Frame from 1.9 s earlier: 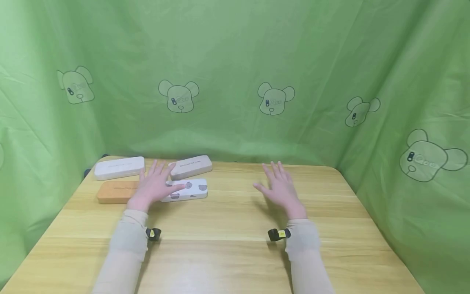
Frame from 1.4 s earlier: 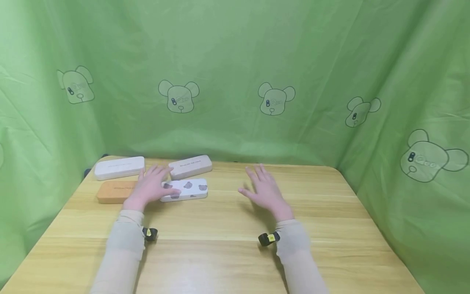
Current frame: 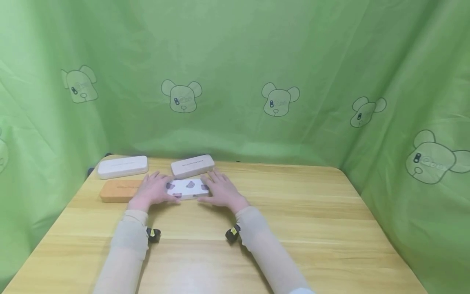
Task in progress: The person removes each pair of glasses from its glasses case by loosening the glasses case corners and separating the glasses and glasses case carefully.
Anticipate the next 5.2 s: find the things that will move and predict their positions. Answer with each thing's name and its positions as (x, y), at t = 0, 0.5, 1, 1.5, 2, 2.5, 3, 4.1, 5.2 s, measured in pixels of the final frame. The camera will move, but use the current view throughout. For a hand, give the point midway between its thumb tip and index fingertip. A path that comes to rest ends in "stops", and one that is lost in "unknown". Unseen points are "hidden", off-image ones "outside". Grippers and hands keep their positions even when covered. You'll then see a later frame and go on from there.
white glasses case with bear pattern: (187, 189) (186, 189) (185, 188) (184, 188) (186, 187) (189, 184) (194, 182) (211, 182) (241, 185)
right hand: (211, 186) (209, 186) (210, 186) (210, 186) (211, 185) (215, 182) (220, 180) unknown

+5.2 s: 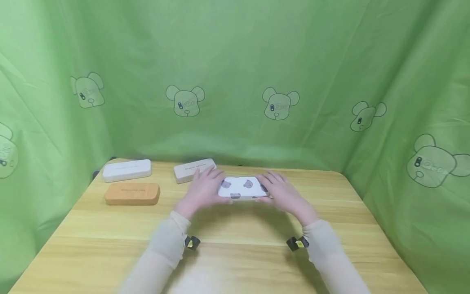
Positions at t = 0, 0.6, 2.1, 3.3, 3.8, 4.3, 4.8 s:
white glasses case with bear pattern: (242, 188) (265, 192) (306, 209) (321, 220) stops
left hand: (241, 187) (262, 190) (301, 207) (316, 218) stops
right hand: (267, 187) (289, 191) (326, 209) (339, 219) (343, 222) stops

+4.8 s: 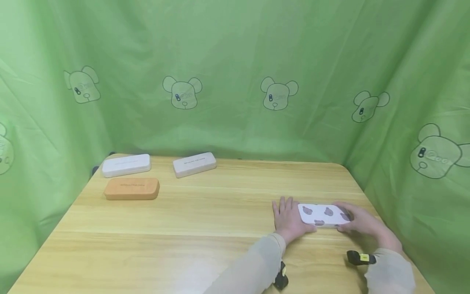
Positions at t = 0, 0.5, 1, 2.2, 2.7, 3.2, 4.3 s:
right hand: (345, 215) (340, 215) (336, 215) (338, 211) (340, 209) (341, 207) (342, 200)

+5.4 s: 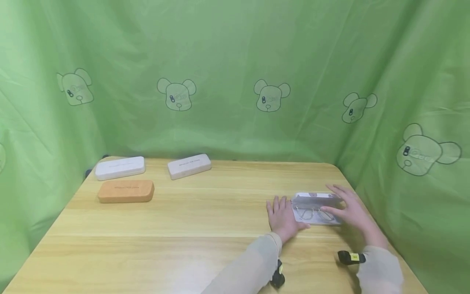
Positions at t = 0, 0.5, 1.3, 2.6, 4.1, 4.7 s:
right hand: (334, 195) (337, 197) (327, 206) (327, 209) (333, 209) (338, 211)

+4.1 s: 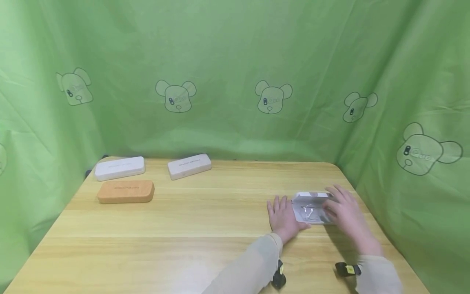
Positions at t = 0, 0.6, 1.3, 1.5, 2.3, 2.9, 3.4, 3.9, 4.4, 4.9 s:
thin metal-framed glasses: (318, 212) (323, 212) (327, 221) (327, 225) (327, 237) (324, 240) stops
right hand: (333, 209) (338, 211) (341, 217) (343, 220) (339, 231) (334, 234) (334, 233) (335, 230) (338, 222) (340, 207)

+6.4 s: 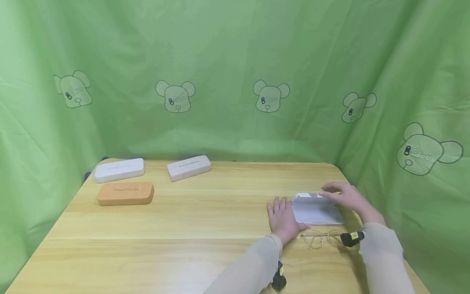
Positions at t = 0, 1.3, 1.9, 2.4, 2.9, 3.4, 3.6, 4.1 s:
right hand: (332, 189) (331, 199) (332, 204) (331, 207) (330, 211) (330, 211) (330, 211) (331, 208)

